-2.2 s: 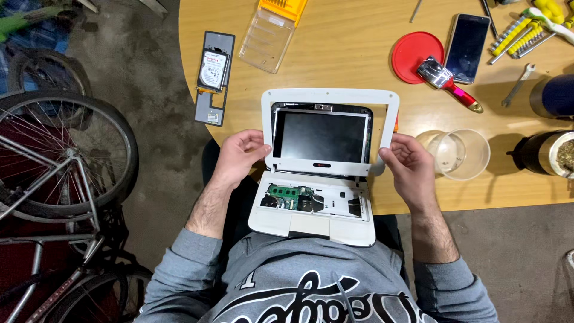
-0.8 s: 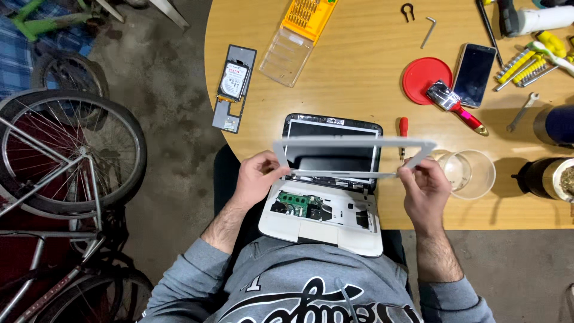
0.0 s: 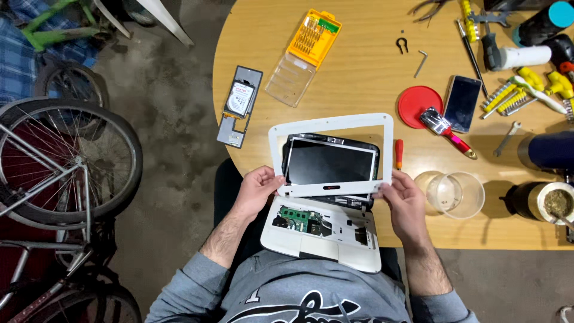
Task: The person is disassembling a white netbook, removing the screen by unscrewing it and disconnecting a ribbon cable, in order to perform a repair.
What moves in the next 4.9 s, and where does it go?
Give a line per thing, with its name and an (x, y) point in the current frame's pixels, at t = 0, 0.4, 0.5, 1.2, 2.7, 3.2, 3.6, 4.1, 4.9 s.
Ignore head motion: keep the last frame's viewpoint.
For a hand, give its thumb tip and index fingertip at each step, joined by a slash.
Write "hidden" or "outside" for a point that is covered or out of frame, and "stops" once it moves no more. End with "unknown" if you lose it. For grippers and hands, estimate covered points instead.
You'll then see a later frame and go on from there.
white screen bezel: (333, 155) (326, 149) (324, 151) (317, 148) (349, 105) (347, 99) stops
small orange-red screwdriver: (399, 157) (399, 157) (399, 157) (399, 157) (399, 157) (399, 157) (399, 157) (399, 158) (404, 187)
yellow screwdriver bit case with clear lid: (303, 58) (303, 58) (303, 58) (303, 58) (303, 58) (300, 43) (305, 28) (311, 78) (311, 78)
left hand: (283, 178)/(281, 180) (276, 179)/(279, 171) (278, 183)/(283, 175) (268, 182)/(263, 165) (302, 122)/(297, 106) (294, 120)/(286, 105) (302, 121)/(292, 100) (285, 170)/(281, 156) (286, 182)/(286, 161)
right hand: (385, 183)/(387, 173) (370, 182)/(373, 172) (369, 182)/(373, 171) (356, 187)/(370, 161) (379, 156)/(392, 136) (367, 153)/(388, 133) (369, 157)/(381, 136) (391, 161)/(398, 151) (396, 192)/(398, 184)

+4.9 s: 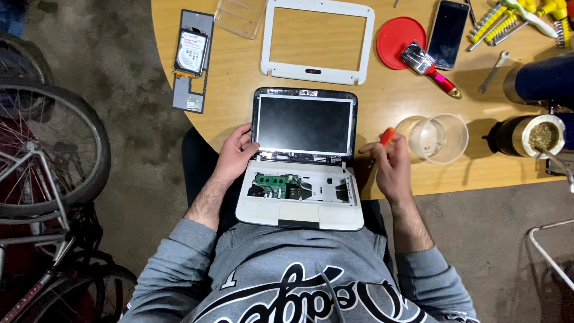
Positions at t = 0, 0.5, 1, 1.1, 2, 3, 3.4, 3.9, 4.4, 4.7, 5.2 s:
small orange-red screwdriver: (385, 138) (380, 152) (374, 153) (373, 152) hidden hidden hidden hidden (359, 151) (360, 150) (364, 155)
right hand: (376, 145)/(377, 136) (371, 151)/(386, 144) (364, 152)/(377, 146) (364, 152)/(377, 146) (354, 148)/(351, 133) (357, 150)/(353, 146) (349, 151)/(355, 139) (361, 145)/(362, 140) (363, 152)/(359, 143) (361, 150)/(358, 136) (362, 153)/(365, 140)

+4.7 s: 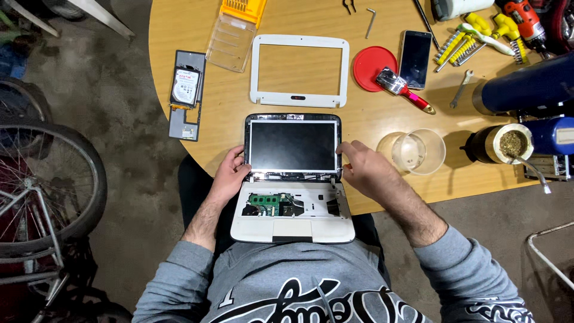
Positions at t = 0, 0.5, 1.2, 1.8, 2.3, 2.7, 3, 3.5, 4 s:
small orange-red screwdriver: (345, 166) (351, 170) (358, 175) (431, 156) (429, 161) (373, 164) (335, 148) (270, 120) (257, 109)
left hand: (251, 168)/(246, 145) (249, 169)/(246, 146) (249, 168)/(246, 147) (247, 167)/(243, 145) (248, 167)/(244, 145) (248, 166)/(243, 144) (248, 164)/(241, 138) (246, 152)/(251, 131) (243, 150)/(249, 129)
right hand: (345, 165)/(341, 153) (346, 168)/(348, 156) (359, 179)/(352, 171) (427, 158)/(426, 152) (423, 159)/(423, 160) (372, 167)/(368, 159) (335, 147)/(328, 138) (262, 129)/(259, 116) (254, 116)/(254, 109)

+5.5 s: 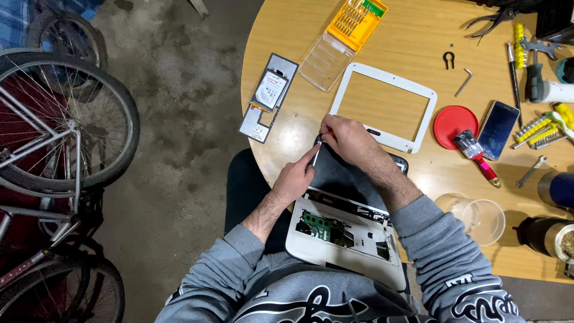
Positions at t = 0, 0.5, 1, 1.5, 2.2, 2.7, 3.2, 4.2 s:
right hand: (325, 137)/(326, 134) (320, 137)/(321, 129) (311, 134)/(322, 124) (319, 138)/(317, 126) (323, 136)/(321, 125) (323, 142)/(316, 128) (321, 135)/(323, 131) (391, 209)/(400, 206)

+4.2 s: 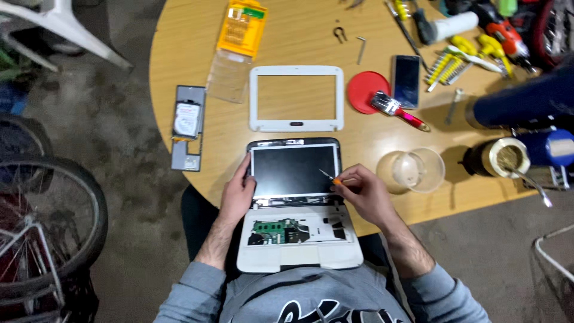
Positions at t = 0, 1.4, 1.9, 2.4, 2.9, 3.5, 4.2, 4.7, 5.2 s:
small orange-red screwdriver: (335, 179) (394, 176) (353, 136) (350, 137) hidden hidden hidden hidden hidden
right hand: (333, 189)/(340, 184) (396, 182)/(386, 162) (347, 142)/(349, 135) (344, 137)/(347, 136) (342, 141)/(334, 127) (341, 136)/(342, 132) (338, 135)/(341, 128) (341, 141)/(336, 131) (341, 140)/(341, 128)

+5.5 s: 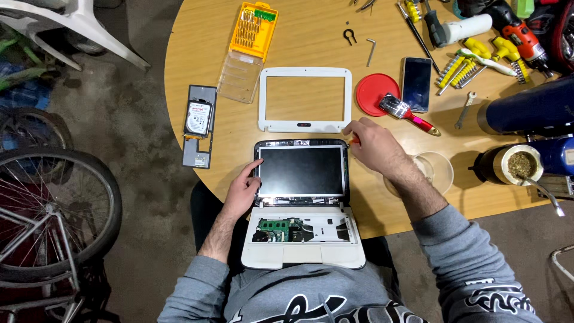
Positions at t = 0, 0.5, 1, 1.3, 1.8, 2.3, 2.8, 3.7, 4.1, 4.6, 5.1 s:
small orange-red screwdriver: (354, 139) (354, 140) (354, 140) (355, 143) (369, 175) (449, 189) (439, 179) (297, 198) (264, 186) hidden hidden
left hand: (257, 182)/(262, 161) (257, 181)/(262, 160) (257, 182)/(262, 162) (257, 181)/(262, 161) (256, 181)/(261, 161) (256, 183)/(258, 161) (256, 181)/(255, 160) (261, 200)/(253, 171) (265, 197)/(254, 170) (263, 196)/(254, 169) (266, 195)/(261, 173)
right hand: (353, 143)/(350, 134) (350, 140)/(350, 132) (351, 145)/(349, 134) (352, 148)/(355, 142) (376, 181)/(371, 176) (442, 192)/(443, 179) (439, 183)/(437, 180) (295, 200)/(283, 186) (261, 193)/(257, 184) (250, 191)/(256, 185) (250, 190)/(249, 182)

